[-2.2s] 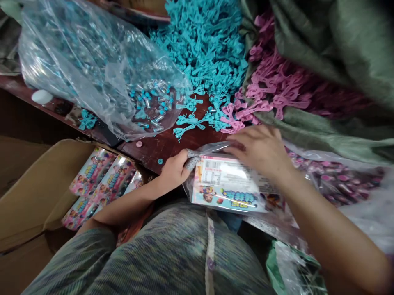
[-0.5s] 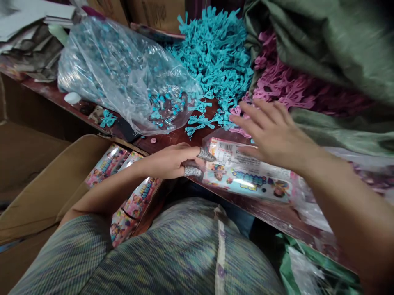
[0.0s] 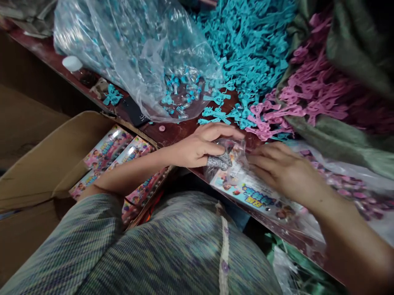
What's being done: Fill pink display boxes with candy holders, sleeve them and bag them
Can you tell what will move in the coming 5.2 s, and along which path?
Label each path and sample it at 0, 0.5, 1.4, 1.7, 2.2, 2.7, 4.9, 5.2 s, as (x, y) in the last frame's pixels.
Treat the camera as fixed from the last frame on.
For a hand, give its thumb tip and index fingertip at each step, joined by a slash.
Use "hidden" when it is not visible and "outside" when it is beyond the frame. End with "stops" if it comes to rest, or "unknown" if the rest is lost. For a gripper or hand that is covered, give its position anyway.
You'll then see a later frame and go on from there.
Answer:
pink display box in clear sleeve: (252, 185) (255, 178) (255, 181) (255, 183) (248, 166) (248, 166) (259, 166) (258, 166)
left hand: (223, 159)/(221, 164) (242, 148)/(233, 148) (238, 168)/(231, 148) (240, 163)/(229, 146) (242, 158)/(238, 143) unknown
right hand: (250, 166)/(242, 162) (259, 151)/(247, 152) (268, 136)/(267, 146) (235, 159)/(234, 161) unknown

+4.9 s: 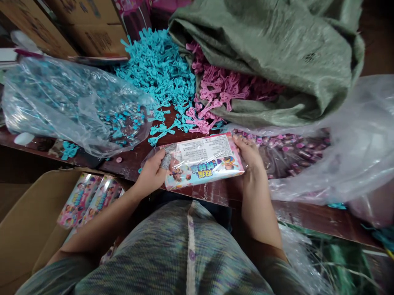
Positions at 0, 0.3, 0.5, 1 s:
left hand: (169, 166)/(168, 167) (162, 167)/(155, 174) (161, 176)/(156, 177) (148, 149)/(153, 150)

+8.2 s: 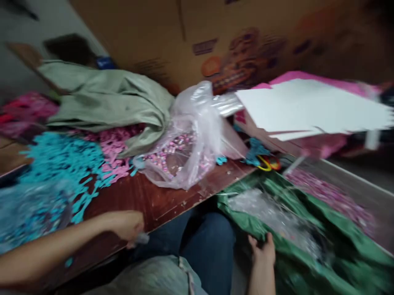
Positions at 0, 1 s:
clear plastic bag of pink pieces: (182, 143) (164, 135)
left hand: (144, 245)/(135, 245) (131, 124)/(135, 126)

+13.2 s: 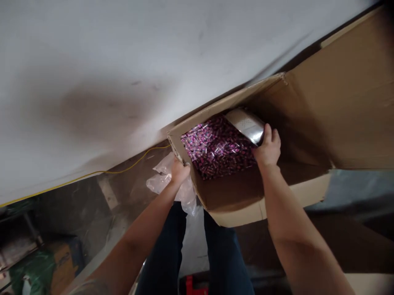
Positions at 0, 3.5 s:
clear plastic bag of pink pieces: (171, 180) (122, 165)
steel bowl: (246, 125) (182, 216)
left hand: (185, 164)/(182, 153) (136, 211)/(131, 180)
right hand: (256, 145)/(268, 125) (240, 231)/(243, 208)

